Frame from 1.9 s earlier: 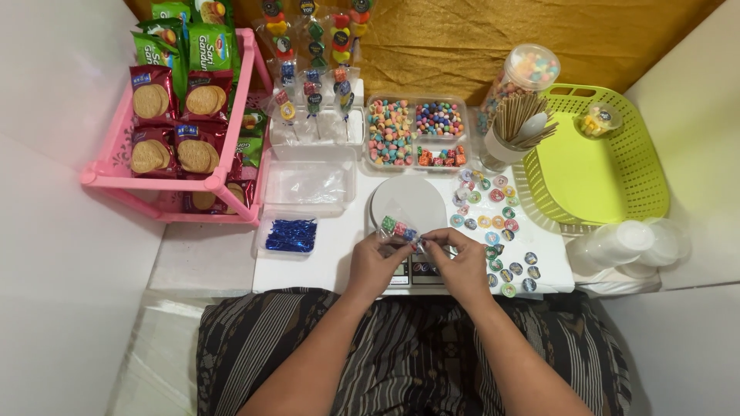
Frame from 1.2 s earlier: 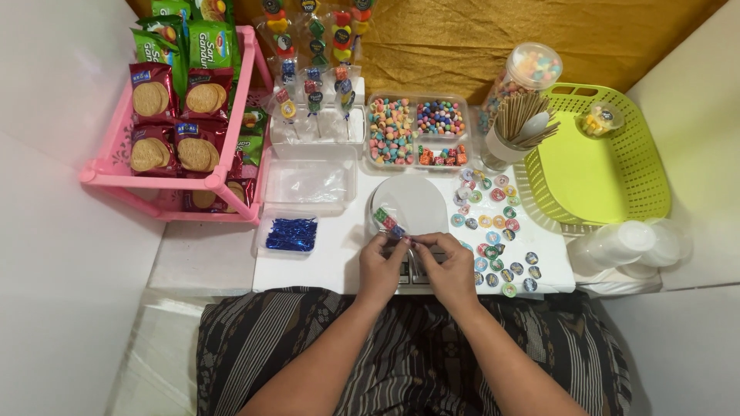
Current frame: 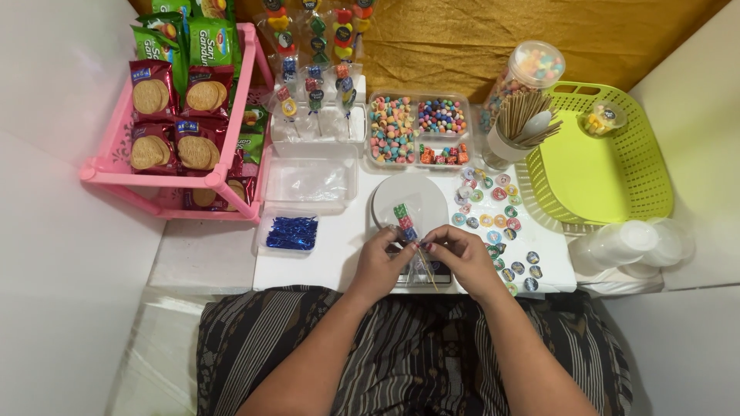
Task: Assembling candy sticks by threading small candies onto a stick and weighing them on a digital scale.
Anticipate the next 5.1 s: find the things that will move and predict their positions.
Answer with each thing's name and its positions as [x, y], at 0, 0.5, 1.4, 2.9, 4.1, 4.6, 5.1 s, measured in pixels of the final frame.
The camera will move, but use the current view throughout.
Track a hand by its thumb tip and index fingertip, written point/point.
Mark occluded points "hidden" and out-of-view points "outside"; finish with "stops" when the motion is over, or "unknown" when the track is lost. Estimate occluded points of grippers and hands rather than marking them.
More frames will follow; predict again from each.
wrapped candy stick with green, red and blue cubes: [410, 235] [412, 236] [410, 235] [399, 235] [385, 241] stops
left hand: [418, 247]/[411, 245] [418, 250]/[417, 251] [413, 249]/[409, 249] [402, 237]/[396, 230] [442, 265]/[442, 227] [464, 313]/[466, 286] [464, 312]/[463, 281]
right hand: [426, 248]/[425, 244] [425, 250]/[423, 247] [424, 247]/[424, 242] [414, 256]/[412, 247] [496, 248]/[493, 241] [486, 278]/[479, 272] [478, 282]/[477, 278]

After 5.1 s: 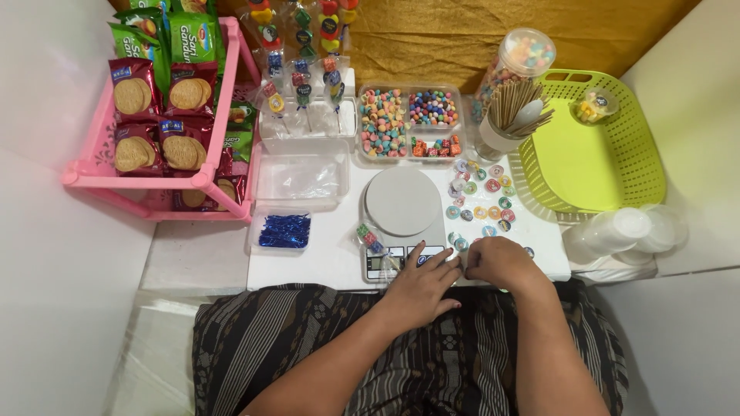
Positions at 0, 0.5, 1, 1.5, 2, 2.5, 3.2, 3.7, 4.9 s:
wrapped candy stick with green, red and blue cubes: [377, 247] [377, 247] [377, 247] [377, 247] [377, 247] [377, 247] [385, 245] [405, 246] [405, 248]
dark round sticker: [473, 267] [474, 263] [474, 260] [471, 242] [425, 236] [409, 237] stops
left hand: [460, 306]/[458, 274] [457, 306]/[455, 277] [457, 302]/[455, 276] [460, 292]/[459, 264] [415, 241]/[419, 240] [387, 233]/[389, 223] [371, 226]/[369, 219] [409, 248]/[401, 221] [400, 242]/[401, 219]
right hand: [473, 275]/[472, 270] [476, 268]/[476, 266] [483, 269]/[486, 271] [479, 242]/[476, 246] [434, 237]/[429, 238] [415, 241]/[414, 234] [403, 250]/[403, 242] [412, 246]/[413, 241] [409, 244]/[409, 231]

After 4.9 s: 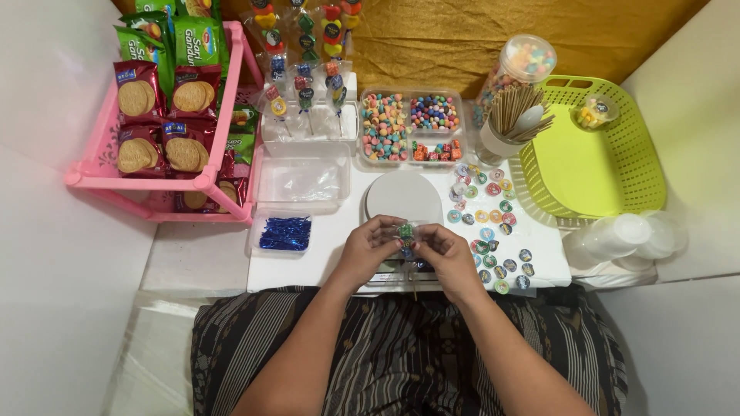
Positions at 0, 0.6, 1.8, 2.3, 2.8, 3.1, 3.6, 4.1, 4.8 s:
wrapped candy stick with green, red and blue cubes: [407, 248] [409, 252] [391, 220] [381, 210] [377, 215] [384, 211] [388, 211] [386, 211] [408, 227]
dark round sticker: [407, 243] [409, 245] [388, 209] [376, 198] [373, 202] [382, 199] [384, 198] [385, 200] [406, 217]
left hand: [401, 244]/[402, 221] [404, 251]/[404, 228] [400, 234]/[392, 225] [398, 238]/[381, 213] [398, 236]/[380, 219] [404, 236]/[382, 215] [398, 233]/[386, 215] [402, 232]/[383, 214] [414, 249]/[405, 226]
right hand: [410, 246]/[410, 233] [411, 243]/[411, 236] [412, 248]/[405, 243] [406, 258]/[403, 234] [396, 263]/[399, 240] [398, 262]/[399, 239] [407, 260]/[408, 237] [411, 255]/[407, 228] [421, 243]/[416, 240]

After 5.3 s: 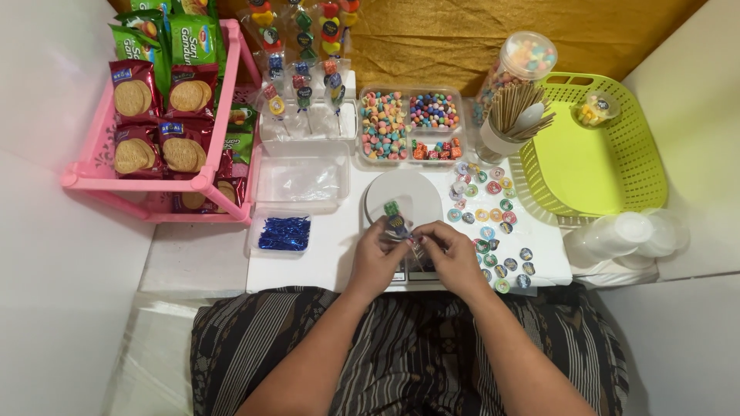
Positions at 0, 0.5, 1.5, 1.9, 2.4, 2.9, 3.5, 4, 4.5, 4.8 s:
wrapped candy stick with green, red and blue cubes: [400, 230] [382, 221] [373, 219] [373, 219] [381, 207] [371, 206] [283, 120] [302, 110] [305, 116] [295, 104]
dark round sticker: [395, 221] [373, 213] [362, 214] [360, 212] [371, 197] [362, 198] [277, 117] [302, 105] [304, 111] [294, 98]
left hand: [415, 240]/[388, 217] [394, 228]/[387, 217] [336, 199]/[353, 198] [334, 199]/[352, 201] [395, 227]/[386, 217] [390, 225]/[386, 220] [305, 137]/[299, 133] [310, 129]/[303, 130] [312, 134]/[305, 131] [308, 118]/[301, 120]
right hand: [422, 241]/[413, 237] [422, 241]/[415, 232] [418, 247]/[412, 229] [422, 246]/[414, 228] [424, 241]/[420, 220] [409, 247]/[407, 225] stops

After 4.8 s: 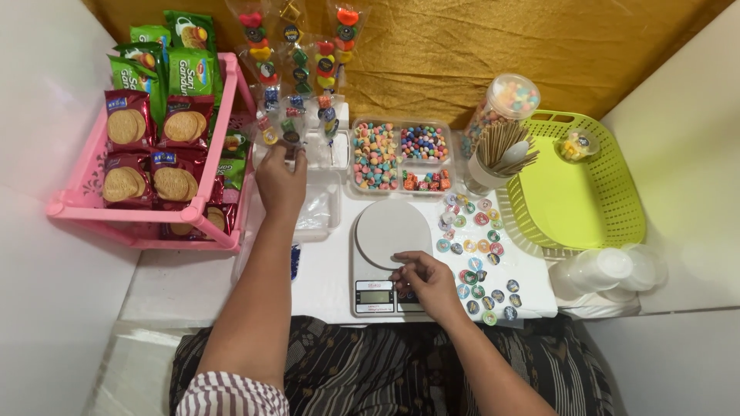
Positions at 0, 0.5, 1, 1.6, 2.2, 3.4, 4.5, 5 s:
thin wooden skewer: hidden hidden hidden hidden hidden hidden [520, 154] [508, 171]
left hand: [304, 153]/[297, 155] [310, 150]/[303, 153] [310, 157]/[305, 155] [308, 165]/[297, 150] [327, 222]/[323, 206] [366, 253]/[367, 237] stops
right hand: [403, 272]/[394, 257] [403, 271]/[394, 258] [403, 271]/[395, 257] [403, 271]/[395, 258] [405, 270]/[396, 257] [525, 158]/[525, 148] [556, 145]/[556, 140] [529, 185]/[540, 182]

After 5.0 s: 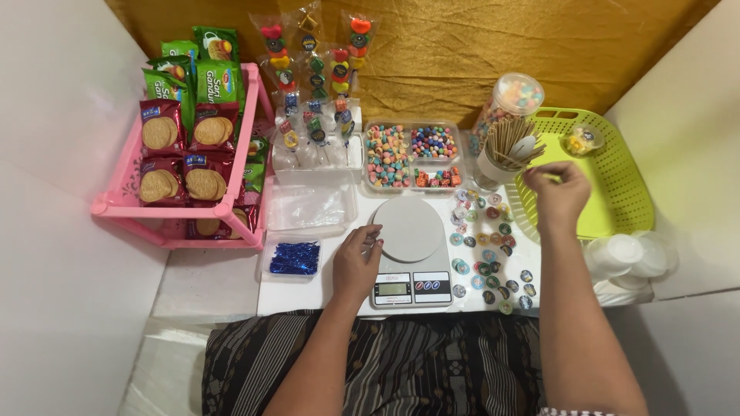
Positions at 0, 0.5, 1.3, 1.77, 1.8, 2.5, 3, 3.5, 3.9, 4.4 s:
thin wooden skewer: [512, 162] [470, 169] [452, 173] [424, 213] [423, 213] [398, 233] stops
orange cube candy: hidden hidden [443, 185] [400, 236] [399, 237] [364, 222] [367, 223] [371, 224] [360, 221] [363, 221]
left hand: [379, 241]/[380, 229] [379, 241]/[379, 227] [381, 243]/[384, 230] [397, 248]/[394, 232] [398, 249]/[394, 233] [362, 227]/[359, 219] [364, 228]/[362, 219] [368, 229]/[365, 220] [361, 227]/[355, 220] [363, 227]/[357, 222]
right hand: [533, 174]/[543, 170] [474, 191]/[472, 184] [452, 189]/[449, 185] [406, 240]/[403, 236] [405, 241]/[402, 236] [426, 252]/[419, 241] stops

